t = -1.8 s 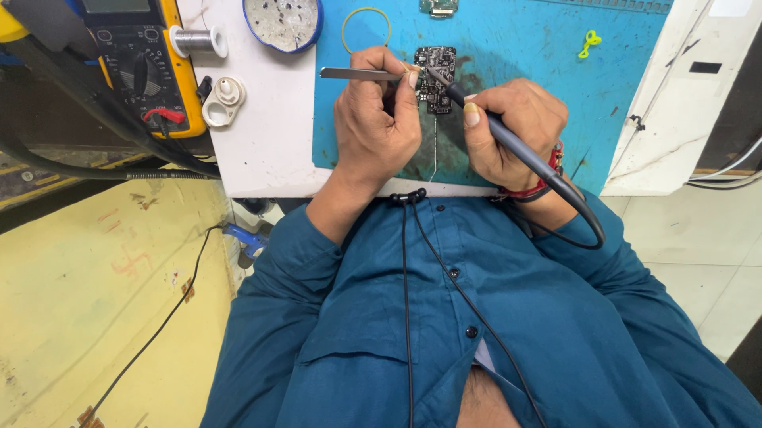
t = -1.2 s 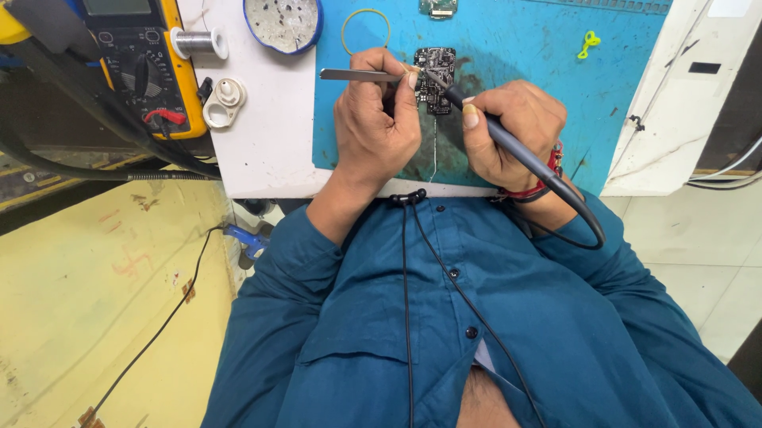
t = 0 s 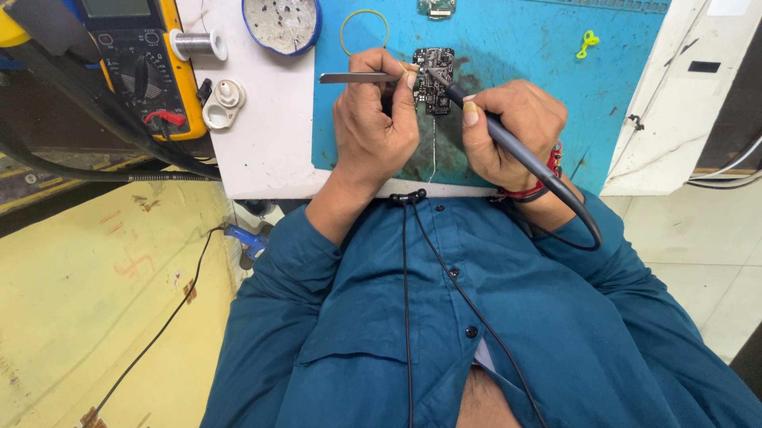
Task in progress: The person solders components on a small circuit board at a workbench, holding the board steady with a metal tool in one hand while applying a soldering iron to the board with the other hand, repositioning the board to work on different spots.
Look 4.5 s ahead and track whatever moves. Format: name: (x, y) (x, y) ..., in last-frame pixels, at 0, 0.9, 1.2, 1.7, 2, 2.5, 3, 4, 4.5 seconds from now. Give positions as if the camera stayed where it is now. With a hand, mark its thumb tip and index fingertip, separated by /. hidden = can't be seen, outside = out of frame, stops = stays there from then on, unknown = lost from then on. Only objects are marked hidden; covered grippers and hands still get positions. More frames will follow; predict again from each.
right hand: (468, 100)/(477, 104) (467, 101)/(477, 106) (467, 102)/(477, 104) (463, 98)/(489, 85) (463, 106)/(478, 103) (459, 107)/(474, 106) (461, 105)/(474, 107) (460, 107)/(470, 105) (471, 111)/(481, 110)

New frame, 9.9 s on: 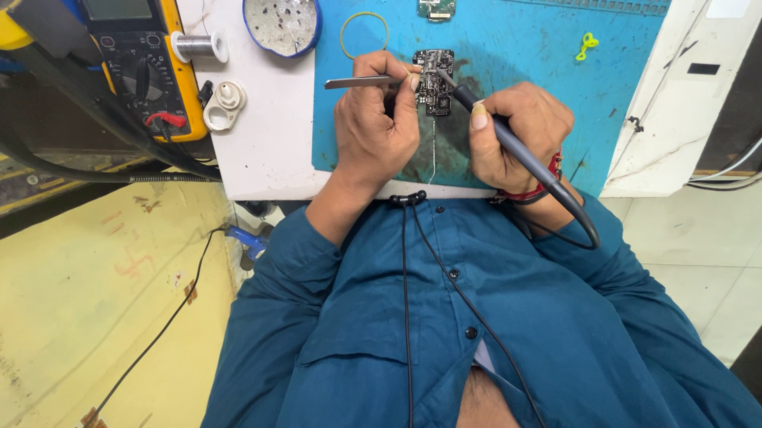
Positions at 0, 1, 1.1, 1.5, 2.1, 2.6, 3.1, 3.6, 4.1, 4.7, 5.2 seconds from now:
grey soldering iron: (505, 136) (491, 104) (507, 101) (507, 131) stops
right hand: (477, 105)/(490, 111) (459, 97)/(471, 63) (487, 97)/(517, 61) (473, 107)/(484, 106) (468, 105)/(478, 104) stops

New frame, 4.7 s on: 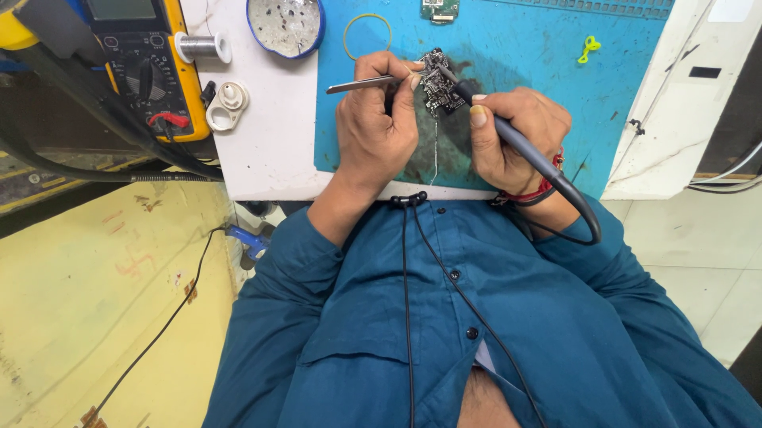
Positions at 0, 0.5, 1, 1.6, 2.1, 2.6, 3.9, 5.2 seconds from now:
grey soldering iron: (508, 133) (508, 133) (511, 131) (473, 102) (511, 133) (501, 138) (511, 102) (522, 117)
metal tweezers: (371, 82) (372, 82) (371, 79) (360, 78) (348, 57) (361, 61) (345, 56) (357, 51)
left hand: (411, 76)/(400, 72) (410, 76)/(399, 69) (410, 73)/(399, 69) (407, 72)/(392, 63) (403, 60)/(385, 55) (409, 63)/(392, 51) (394, 55)/(376, 43) (405, 60)/(390, 48)
right hand: (472, 105)/(482, 104) (473, 103)/(482, 103) (478, 98)/(485, 96) (450, 98)/(456, 62) (481, 105)/(481, 101) (473, 110)/(474, 109) (486, 77)/(508, 40) (481, 86)/(491, 94)

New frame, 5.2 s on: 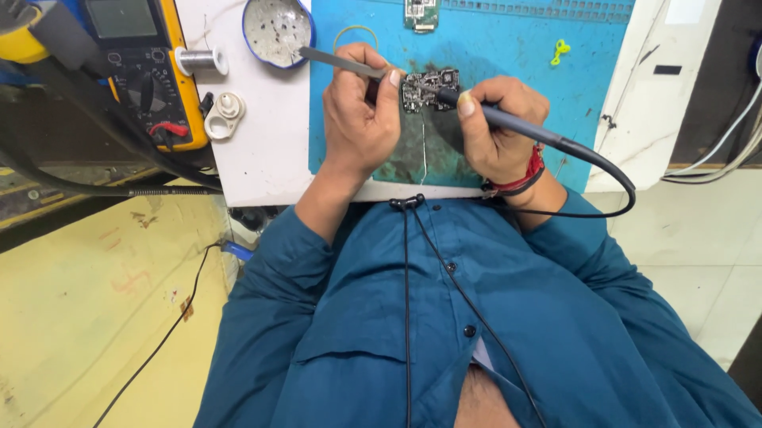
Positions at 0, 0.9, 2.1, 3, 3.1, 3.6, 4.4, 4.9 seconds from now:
grey soldering iron: (505, 120) (503, 118) (502, 116) (497, 122) (493, 125) (506, 124) (485, 151) (487, 147)
right hand: (465, 92)/(475, 100) (465, 92)/(476, 102) (464, 93)/(475, 100) (452, 100)/(466, 101) (449, 102)/(462, 102) (468, 99)/(476, 103) (437, 121)/(448, 116) (446, 116)/(456, 105)

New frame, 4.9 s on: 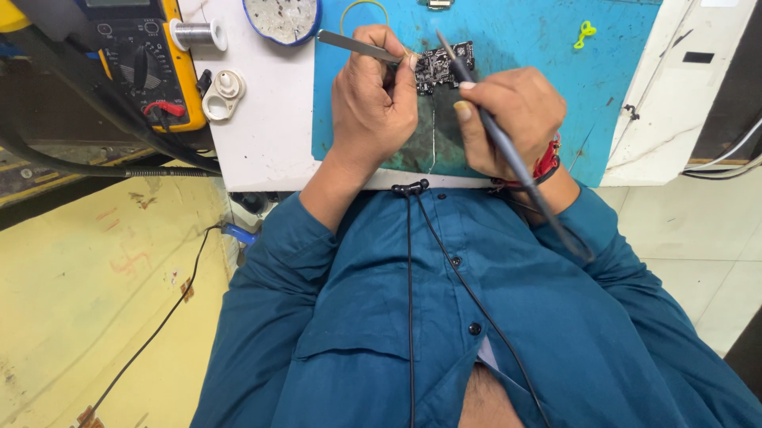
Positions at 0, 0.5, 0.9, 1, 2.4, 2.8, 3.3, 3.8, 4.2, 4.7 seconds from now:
grey soldering iron: (498, 134) (489, 141) (473, 149) (473, 149) (484, 136) (484, 134) (509, 112) (503, 114) (500, 117) (495, 130)
right hand: (456, 101)/(468, 89) (455, 111)/(464, 105) (447, 118)/(452, 111) (447, 118)/(452, 111) (454, 108)/(463, 99) (455, 104)/(462, 92) (461, 90)/(477, 82) (455, 90)/(471, 82) (449, 94)/(468, 84) (448, 96)/(461, 89)

